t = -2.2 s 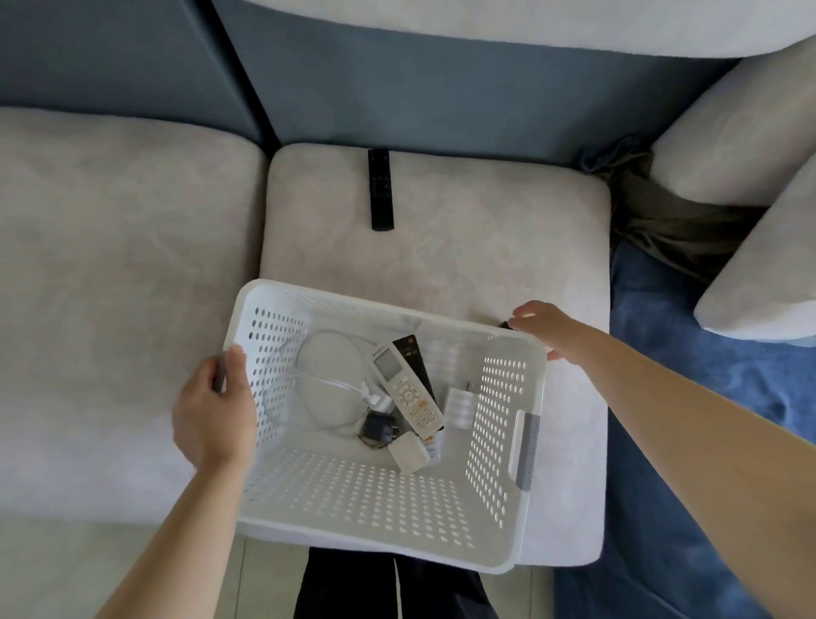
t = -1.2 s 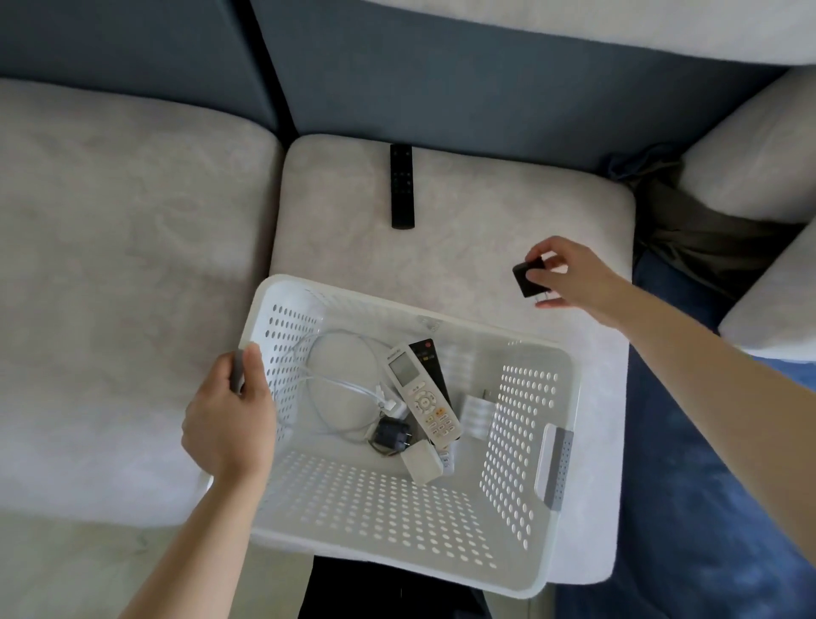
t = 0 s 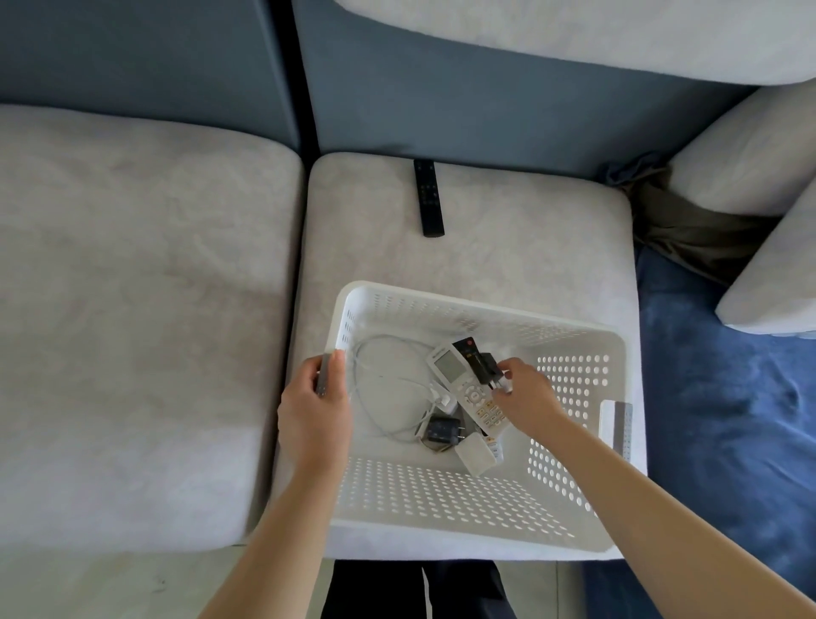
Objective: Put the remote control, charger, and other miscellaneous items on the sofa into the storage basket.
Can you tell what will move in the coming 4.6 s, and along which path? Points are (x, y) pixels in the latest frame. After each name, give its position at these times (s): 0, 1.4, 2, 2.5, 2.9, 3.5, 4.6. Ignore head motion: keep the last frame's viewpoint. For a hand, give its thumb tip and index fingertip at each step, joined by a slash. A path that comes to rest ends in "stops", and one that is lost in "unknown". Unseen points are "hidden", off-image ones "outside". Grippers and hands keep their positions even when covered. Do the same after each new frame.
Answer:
white plastic storage basket: (472, 415) (463, 400) (479, 414) (473, 415) (470, 417) (467, 418) (487, 447)
small black charger block: (488, 368) (503, 351) (516, 358) (518, 366) (518, 366) (518, 366) (552, 396)
long black remote control: (428, 198) (419, 205) (441, 217) (480, 375) (432, 375) (448, 374) (476, 397)
left hand: (332, 352)/(342, 373) (330, 347)/(336, 377) (327, 350)/(332, 381) (327, 350)/(333, 383) (324, 352)/(331, 376) (326, 350)/(329, 374) (350, 360)/(337, 386)
right hand: (499, 388)/(499, 366) (430, 237)/(445, 214) (466, 250)/(455, 221) (503, 419)/(487, 379) (434, 412)/(446, 398) (498, 418)/(502, 386) (646, 456)/(641, 470)

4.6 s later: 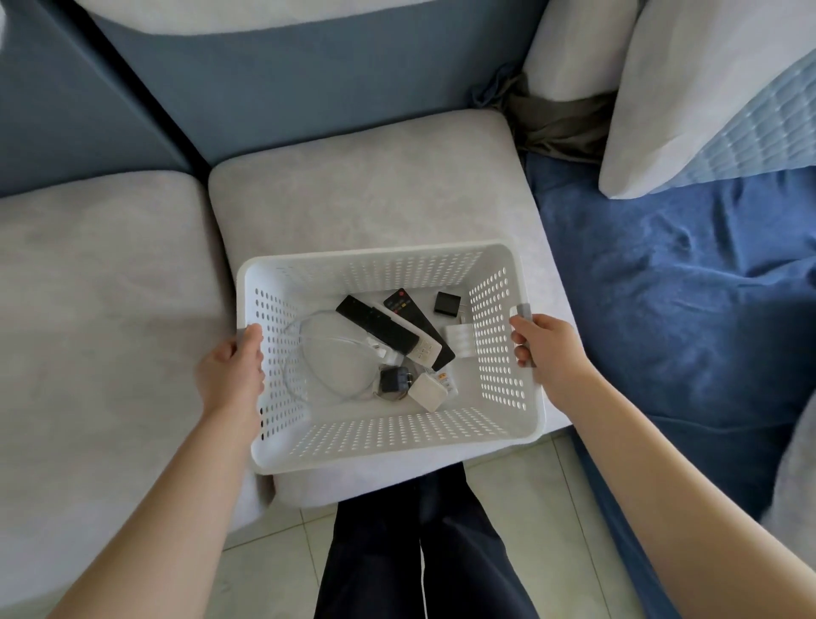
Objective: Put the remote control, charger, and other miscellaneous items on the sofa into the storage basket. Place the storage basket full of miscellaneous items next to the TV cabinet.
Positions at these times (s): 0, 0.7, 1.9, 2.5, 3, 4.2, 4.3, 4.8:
white plastic storage basket: (389, 357) (519, 482) outside outside outside hidden hidden hidden
small black charger block: (446, 304) (602, 389) outside outside outside hidden hidden hidden
long black remote control: (377, 324) (488, 402) outside outside outside hidden hidden hidden
left hand: (260, 328)/(254, 351) (275, 372)/(290, 381) outside outside outside unknown
right hand: (517, 322)/(514, 333) (779, 478)/(737, 487) outside outside outside unknown

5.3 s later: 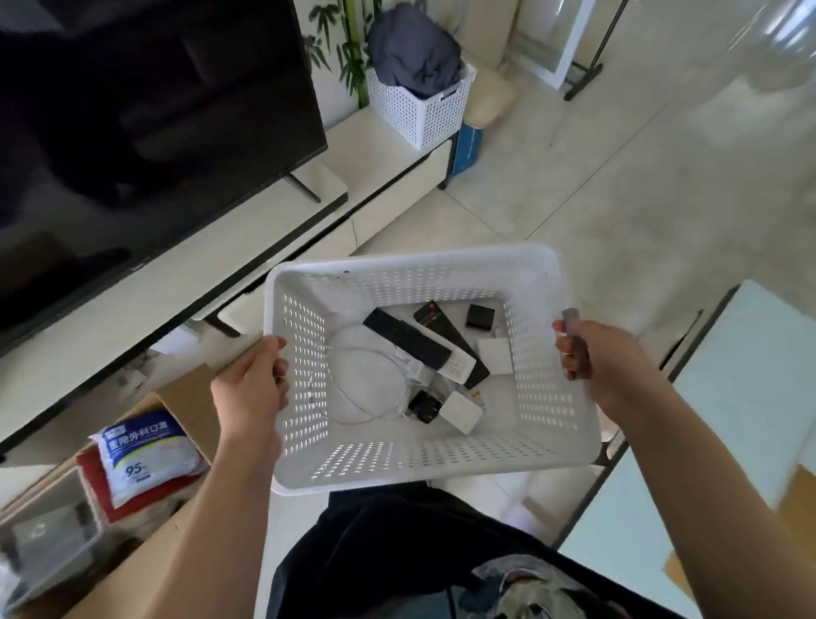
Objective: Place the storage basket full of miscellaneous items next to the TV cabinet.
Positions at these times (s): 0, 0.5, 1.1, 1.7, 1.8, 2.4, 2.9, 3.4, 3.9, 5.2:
white plastic storage basket: (431, 370) (475, 203) (515, 81) outside outside outside outside (353, 37) (365, 82) (360, 106)
small black charger block: (479, 316) (520, 164) (547, 43) outside outside outside outside (316, 23) (329, 72) (329, 98)
long black remote control: (407, 338) (459, 177) (498, 61) outside outside outside outside (341, 46) (354, 92) (353, 118)
left hand: (275, 345)/(288, 344) (356, 164)/(365, 168) (414, 61)/(421, 67) (412, 25)/(413, 26) (401, 19)/(405, 20) outside (368, 20)/(372, 15) (384, 91)/(381, 81) (389, 122)/(388, 112) (386, 140)/(383, 143)
right hand: (564, 313)/(551, 329) (584, 180)/(573, 184) (603, 56)/(593, 59) outside outside outside outside outside/(315, 7) (329, 48)/(328, 58) (331, 63)/(324, 68)

